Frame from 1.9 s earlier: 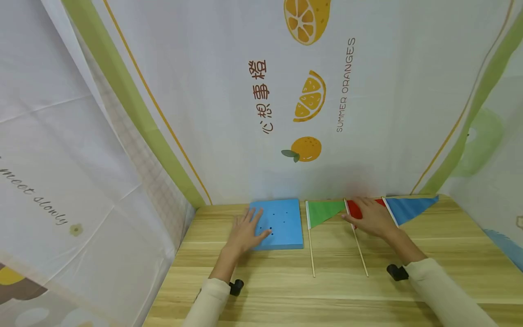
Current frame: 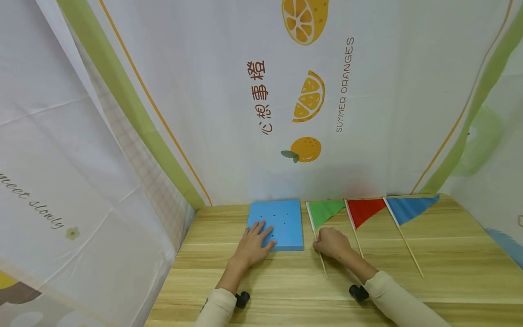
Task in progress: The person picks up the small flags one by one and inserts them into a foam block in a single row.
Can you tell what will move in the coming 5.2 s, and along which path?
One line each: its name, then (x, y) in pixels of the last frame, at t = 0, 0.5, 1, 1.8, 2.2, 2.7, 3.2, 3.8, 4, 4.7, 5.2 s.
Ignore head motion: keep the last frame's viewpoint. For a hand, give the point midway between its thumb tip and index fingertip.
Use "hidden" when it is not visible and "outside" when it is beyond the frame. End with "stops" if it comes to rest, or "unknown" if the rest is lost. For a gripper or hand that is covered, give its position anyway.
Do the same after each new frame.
green pennant flag: (320, 212) (319, 212) (319, 208) (315, 191) (312, 179) (305, 162) (293, 154) (282, 154) (274, 156) (260, 163) (260, 167)
right hand: (318, 247) (319, 248) (316, 244) (316, 233) (312, 226) (304, 211) (292, 200) (276, 193) (268, 193) (255, 195) (253, 198)

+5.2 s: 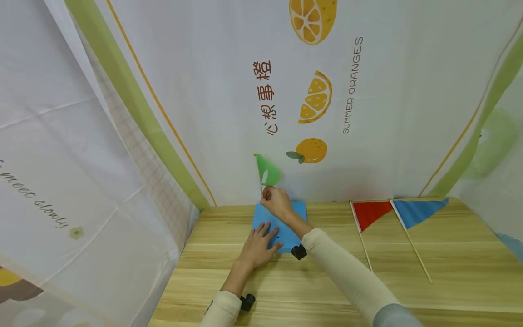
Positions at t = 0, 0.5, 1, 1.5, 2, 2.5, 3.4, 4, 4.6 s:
green pennant flag: (265, 168) (266, 171) (265, 172) (265, 172) (266, 179) stops
right hand: (258, 199) (258, 200) (258, 202) (262, 202) (285, 206) (324, 214) (363, 235) (368, 244) (366, 240)

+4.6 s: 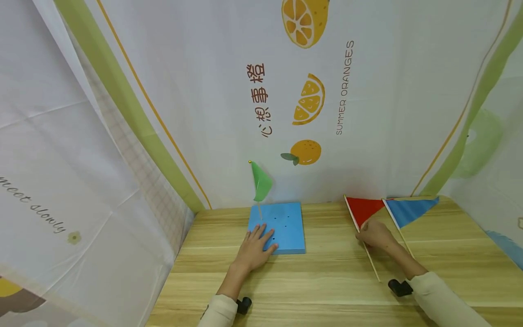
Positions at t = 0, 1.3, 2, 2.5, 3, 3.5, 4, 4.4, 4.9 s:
red pennant flag: (360, 210) (350, 175) (339, 166) (328, 162) (315, 159) (300, 156) (291, 156) (282, 156) (275, 157)
right hand: (359, 239) (344, 219) (332, 210) (322, 205) (309, 202) (296, 199) (286, 197) (279, 195) (271, 193)

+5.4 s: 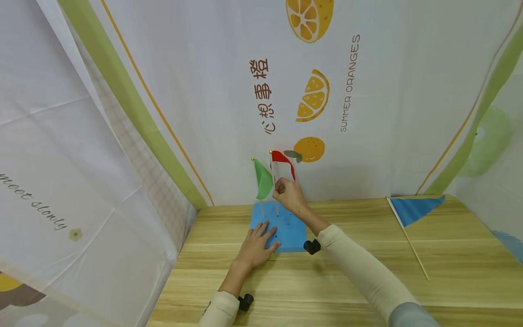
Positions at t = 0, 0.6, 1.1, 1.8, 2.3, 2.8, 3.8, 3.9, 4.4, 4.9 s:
right hand: (272, 192) (271, 198) (274, 199) (301, 205) (329, 204) (359, 205) (408, 237) stops

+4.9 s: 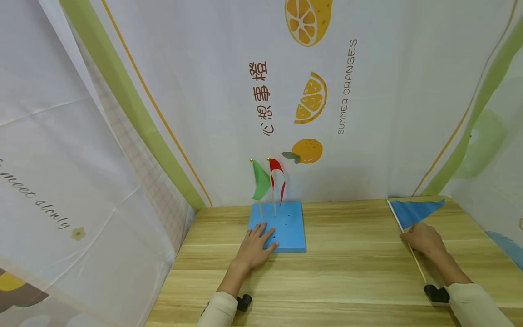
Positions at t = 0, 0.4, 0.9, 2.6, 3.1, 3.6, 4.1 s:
blue pennant flag: (408, 212) (410, 212) (408, 203) (385, 165) (373, 164) (355, 160) (337, 157)
right hand: (404, 241) (405, 241) (400, 232) (372, 208) (361, 204) (345, 200) (328, 197)

